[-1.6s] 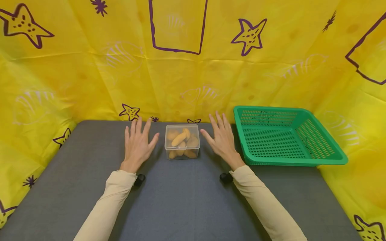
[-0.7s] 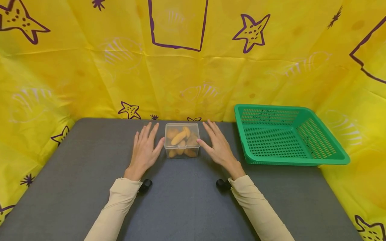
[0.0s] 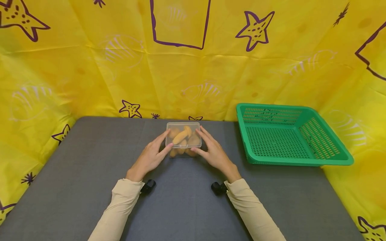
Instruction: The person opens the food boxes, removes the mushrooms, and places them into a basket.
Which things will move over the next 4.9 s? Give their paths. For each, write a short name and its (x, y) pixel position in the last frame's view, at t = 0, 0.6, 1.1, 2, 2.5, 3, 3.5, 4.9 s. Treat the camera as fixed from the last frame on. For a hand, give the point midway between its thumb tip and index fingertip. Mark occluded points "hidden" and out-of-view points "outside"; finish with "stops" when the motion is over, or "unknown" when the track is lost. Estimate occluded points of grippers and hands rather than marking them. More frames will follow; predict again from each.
left hand: (169, 137) (171, 144) (171, 146) (182, 151) (183, 151) (185, 151) stops

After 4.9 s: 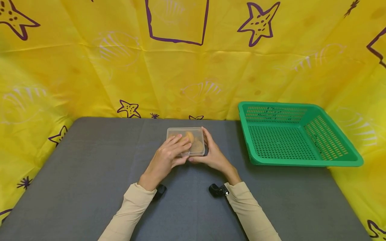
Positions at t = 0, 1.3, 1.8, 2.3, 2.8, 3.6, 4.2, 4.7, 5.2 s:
left hand: (187, 152) (173, 140) (168, 137) (169, 141) (171, 143) stops
right hand: (194, 142) (194, 145) (194, 145) (194, 144) (194, 144) (199, 133) (198, 128) (194, 131) (184, 139)

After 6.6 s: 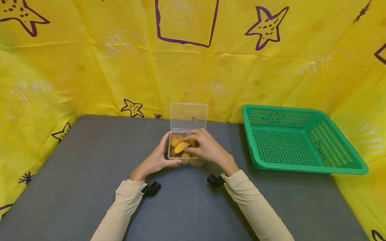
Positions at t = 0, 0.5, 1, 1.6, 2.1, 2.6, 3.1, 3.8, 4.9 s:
yellow-brown mushroom: (184, 145) (182, 141) (184, 137) (200, 132) (215, 131) (236, 130) (249, 132) (266, 134) (266, 148)
right hand: (180, 146) (179, 141) (180, 139) (195, 134) (210, 132) (231, 132) (246, 133) (264, 136) (263, 150)

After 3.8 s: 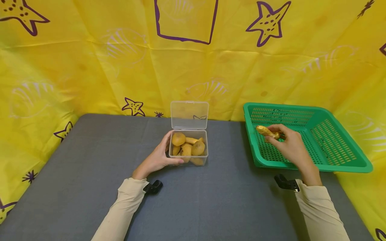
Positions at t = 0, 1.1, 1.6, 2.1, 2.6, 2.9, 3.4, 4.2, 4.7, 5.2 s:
yellow-brown mushroom: (268, 133) (268, 146) stops
right hand: (266, 134) (265, 148) (265, 144) (265, 139) (255, 135) (249, 134) (230, 138) (196, 152) (191, 153) (191, 150)

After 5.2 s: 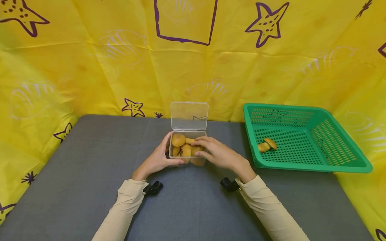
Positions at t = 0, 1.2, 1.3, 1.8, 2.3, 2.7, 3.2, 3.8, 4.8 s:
yellow-brown mushroom: (197, 150) (203, 142) (204, 142) (202, 141) (204, 141) (210, 138) (233, 133) (261, 134) (272, 149)
right hand: (191, 151) (198, 140) (200, 139) (202, 144) (203, 144) (209, 140) (233, 136) (262, 137) (273, 151)

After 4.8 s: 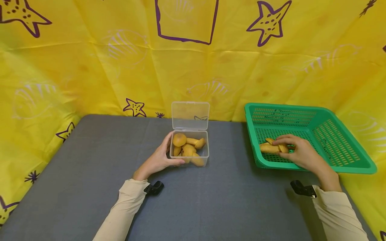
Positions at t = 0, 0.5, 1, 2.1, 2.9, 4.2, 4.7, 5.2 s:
yellow-brown mushroom: (274, 149) (276, 153) (277, 157) stops
right hand: (275, 151) (274, 150) (273, 149) (241, 140) (211, 140) (178, 142) (175, 143) (173, 144)

